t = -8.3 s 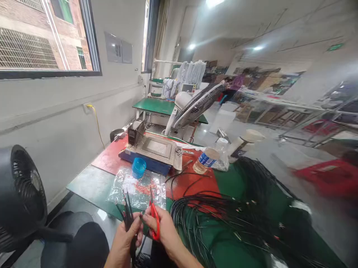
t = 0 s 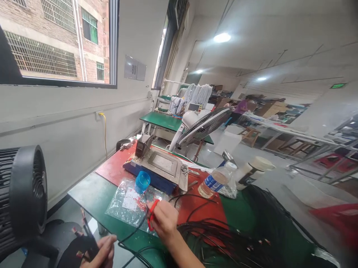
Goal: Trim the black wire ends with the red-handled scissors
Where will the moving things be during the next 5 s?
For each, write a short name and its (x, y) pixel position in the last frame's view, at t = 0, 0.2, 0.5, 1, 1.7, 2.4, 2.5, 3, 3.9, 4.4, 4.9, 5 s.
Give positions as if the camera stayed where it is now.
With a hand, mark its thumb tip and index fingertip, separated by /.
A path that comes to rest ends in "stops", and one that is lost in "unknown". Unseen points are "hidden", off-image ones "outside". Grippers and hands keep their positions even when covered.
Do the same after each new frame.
red-handled scissors: (152, 212) (146, 241) outside (151, 263) outside outside outside outside outside outside (159, 250) (159, 251)
bunch of black wires: hidden (99, 239) (111, 248) (107, 247) (113, 250) (117, 253) (117, 254) (120, 259) (121, 258) (122, 252) (129, 258) (128, 259)
single black wire: (136, 229) (138, 250) (127, 254) (124, 262) (129, 266) outside outside outside outside outside outside outside
right hand: (150, 210)/(147, 207) (144, 238)/(139, 233) outside (150, 257)/(153, 267) (149, 264)/(149, 266) outside outside outside outside outside (148, 248)/(146, 256) (149, 248)/(147, 258)

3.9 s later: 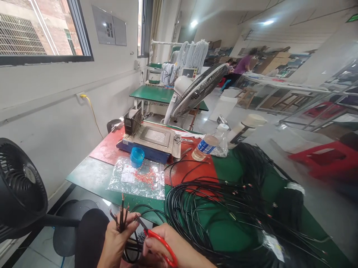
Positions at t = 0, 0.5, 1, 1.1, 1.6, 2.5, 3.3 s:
red-handled scissors: (156, 239) (161, 231) (153, 211) (154, 211) (155, 214) (155, 217) (150, 228)
left hand: (138, 221)/(137, 216) (138, 218)/(138, 213) (145, 225)/(145, 225) (143, 224)/(143, 225) (142, 222)/(141, 219) (144, 222)/(143, 219) (130, 211)/(136, 213)
right hand: (144, 239)/(147, 256) (150, 228)/(154, 244) (142, 211)/(143, 217) (143, 212)/(144, 218) (143, 213)/(144, 219) (140, 217)/(143, 222) (139, 232)/(140, 236)

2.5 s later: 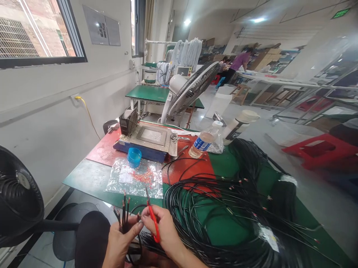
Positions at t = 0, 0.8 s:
red-handled scissors: (153, 217) (148, 228)
bunch of black wires: (124, 223) (117, 220)
left hand: (142, 222)/(141, 219) (127, 213)/(134, 214)
right hand: (138, 217)/(141, 222) (137, 232)/(139, 237)

